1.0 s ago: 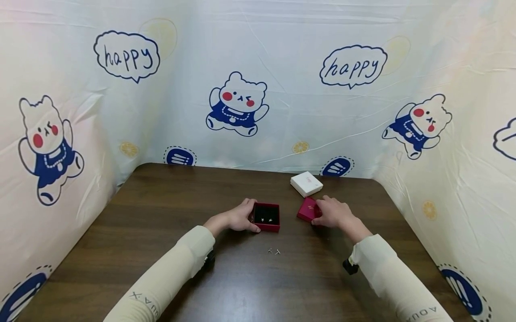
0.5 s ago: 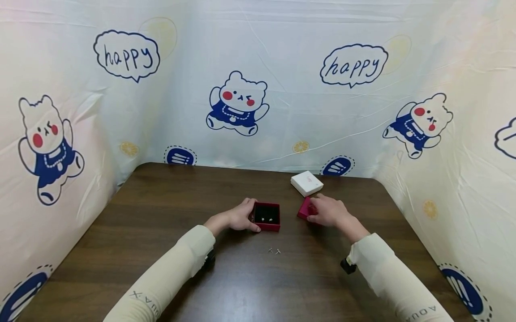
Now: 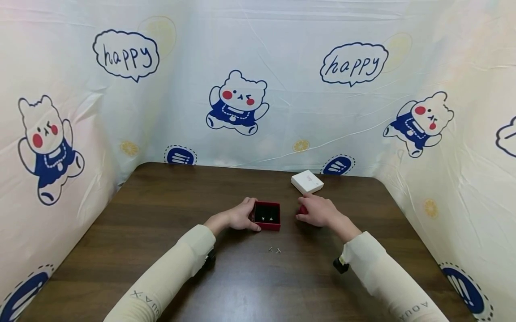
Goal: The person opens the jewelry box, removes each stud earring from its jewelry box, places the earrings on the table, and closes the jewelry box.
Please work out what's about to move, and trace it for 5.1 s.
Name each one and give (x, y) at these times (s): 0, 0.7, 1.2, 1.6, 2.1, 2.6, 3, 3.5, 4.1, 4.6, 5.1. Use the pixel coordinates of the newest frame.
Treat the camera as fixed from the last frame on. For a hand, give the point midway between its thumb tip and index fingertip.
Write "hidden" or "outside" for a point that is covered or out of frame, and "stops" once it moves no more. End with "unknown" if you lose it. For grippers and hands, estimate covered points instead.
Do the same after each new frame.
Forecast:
right hand: (290, 211) (274, 208) (270, 213) (267, 215) (264, 218) stops

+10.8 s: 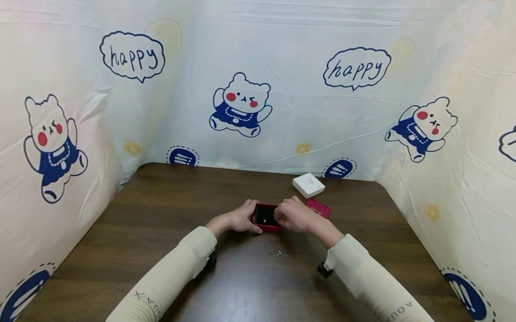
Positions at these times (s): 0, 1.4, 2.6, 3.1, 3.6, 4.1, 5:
right hand: (270, 223) (267, 234) (265, 245) (264, 248) (265, 240) (265, 234) (265, 227)

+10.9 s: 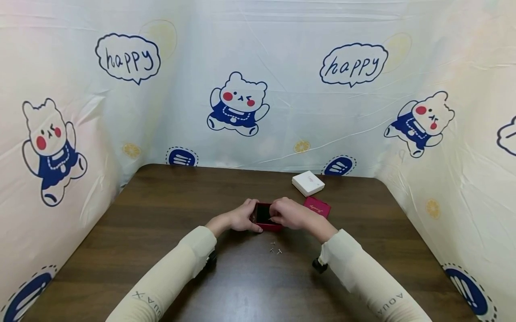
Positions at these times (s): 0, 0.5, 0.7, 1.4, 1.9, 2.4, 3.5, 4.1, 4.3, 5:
right hand: (264, 221) (265, 224) (265, 224) (268, 227) (269, 232) (269, 238) (271, 243) (272, 242) (272, 240) (273, 232)

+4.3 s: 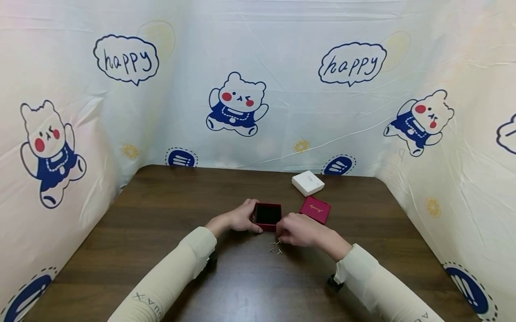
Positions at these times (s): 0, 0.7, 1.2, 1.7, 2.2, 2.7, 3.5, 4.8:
red jewelry box lid: (314, 211) (314, 211) (314, 211) (314, 211) (314, 211) (312, 210) (313, 210) (304, 208)
right hand: (272, 240) (273, 232) (280, 219) (288, 216) (295, 212) (299, 211) (302, 209) (292, 207)

